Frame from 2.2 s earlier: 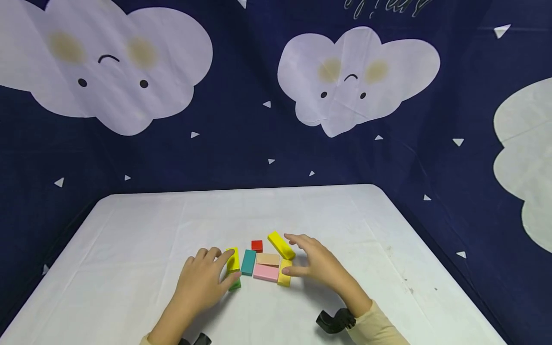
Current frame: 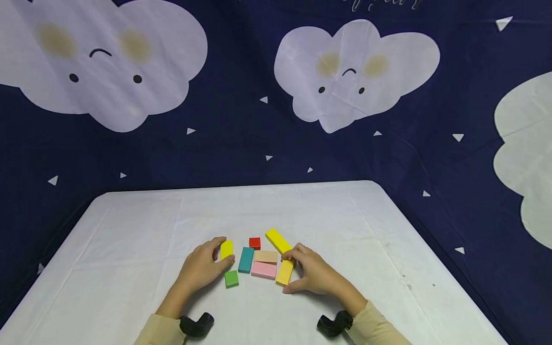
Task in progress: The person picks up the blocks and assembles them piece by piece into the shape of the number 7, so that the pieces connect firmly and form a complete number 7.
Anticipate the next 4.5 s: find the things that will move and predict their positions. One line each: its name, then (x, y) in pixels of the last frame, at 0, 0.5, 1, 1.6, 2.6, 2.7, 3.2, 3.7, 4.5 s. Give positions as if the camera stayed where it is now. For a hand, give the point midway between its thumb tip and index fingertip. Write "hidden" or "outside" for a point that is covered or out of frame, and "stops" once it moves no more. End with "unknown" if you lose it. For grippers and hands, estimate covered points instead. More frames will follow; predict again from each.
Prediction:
pale yellow block: (285, 272) (289, 278) (291, 286) stops
short bright yellow block: (227, 251) (226, 250) (226, 250) (222, 248) (221, 247) (220, 247) (222, 246) (247, 240) (290, 244)
left hand: (230, 248) (229, 249) (228, 248) (223, 247) (224, 248) (223, 248) (225, 248) (250, 244) (293, 248)
right hand: (282, 276) (286, 280) (289, 288) (290, 290) (289, 292) (289, 292) (289, 291) (289, 292) (291, 296)

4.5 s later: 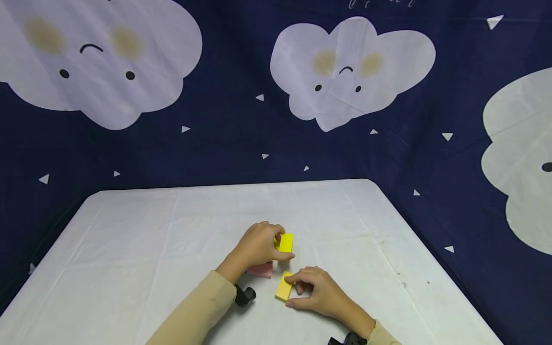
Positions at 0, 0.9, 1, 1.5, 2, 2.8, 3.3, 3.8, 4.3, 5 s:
short bright yellow block: (286, 243) (294, 255) (294, 256) (293, 260) stops
left hand: (289, 247) (297, 258) (296, 259) (292, 257) (290, 259) (287, 277) (284, 287) (286, 288) stops
right hand: (287, 295) (286, 294) (286, 294) (287, 293) (287, 292) (294, 280) (297, 276) (298, 275) (299, 274) (303, 255)

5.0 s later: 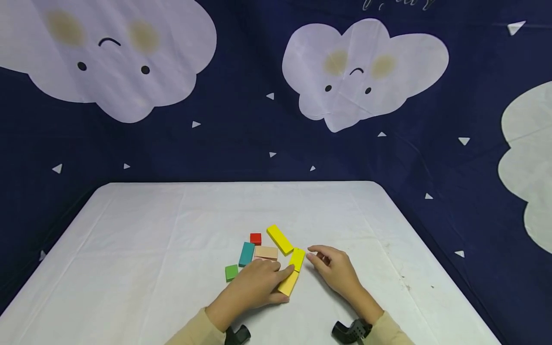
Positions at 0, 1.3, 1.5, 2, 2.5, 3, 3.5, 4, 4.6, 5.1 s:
natural wood block: (267, 252) (267, 252) (267, 252) (267, 252) (264, 252) (265, 250) (267, 248) (267, 242) (269, 240) (275, 225)
right hand: (308, 254) (292, 231) (284, 227) (267, 242) (265, 251) (267, 249) (270, 249) (266, 244) (268, 243) (275, 227)

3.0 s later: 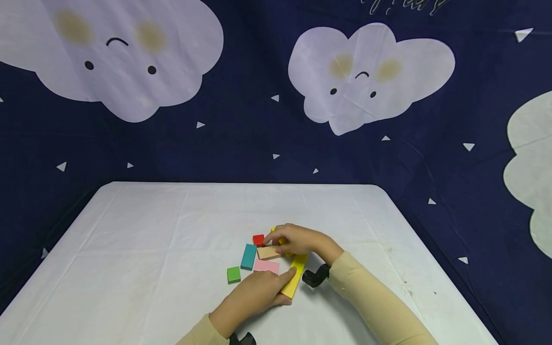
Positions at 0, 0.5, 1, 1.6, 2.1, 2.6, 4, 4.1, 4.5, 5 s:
natural wood block: (268, 252) (270, 250) (270, 244) (271, 242) (278, 228) (294, 224) (307, 240) stops
right hand: (270, 251) (273, 252) (269, 247) (271, 245) (278, 230) (293, 225) (306, 242) stops

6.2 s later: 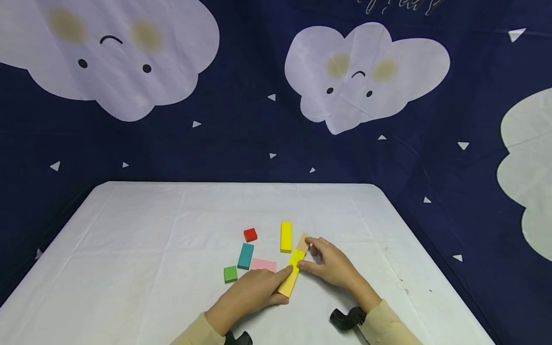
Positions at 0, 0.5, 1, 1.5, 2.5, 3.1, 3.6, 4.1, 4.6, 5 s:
long bright yellow block: (286, 237) (286, 237) (286, 237) (286, 237) (286, 237) (287, 236) (286, 229) (293, 219) (296, 219) (301, 219)
left hand: (292, 288) (289, 287) (287, 286) (268, 273) (281, 239) (284, 238) (285, 232) (292, 220) (294, 221) (300, 221)

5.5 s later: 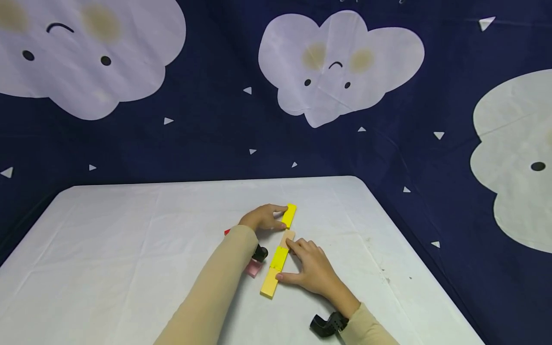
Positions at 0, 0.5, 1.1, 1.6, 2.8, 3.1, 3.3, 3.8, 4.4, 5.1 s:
left hand: (287, 217) (289, 217) (291, 219) (291, 223) (287, 218) (281, 222) (277, 229) (278, 266) (282, 291) (281, 292)
right hand: (281, 258) (281, 258) (281, 258) (281, 258) (282, 258) (283, 255) (287, 252) (293, 247) (289, 236) (259, 222)

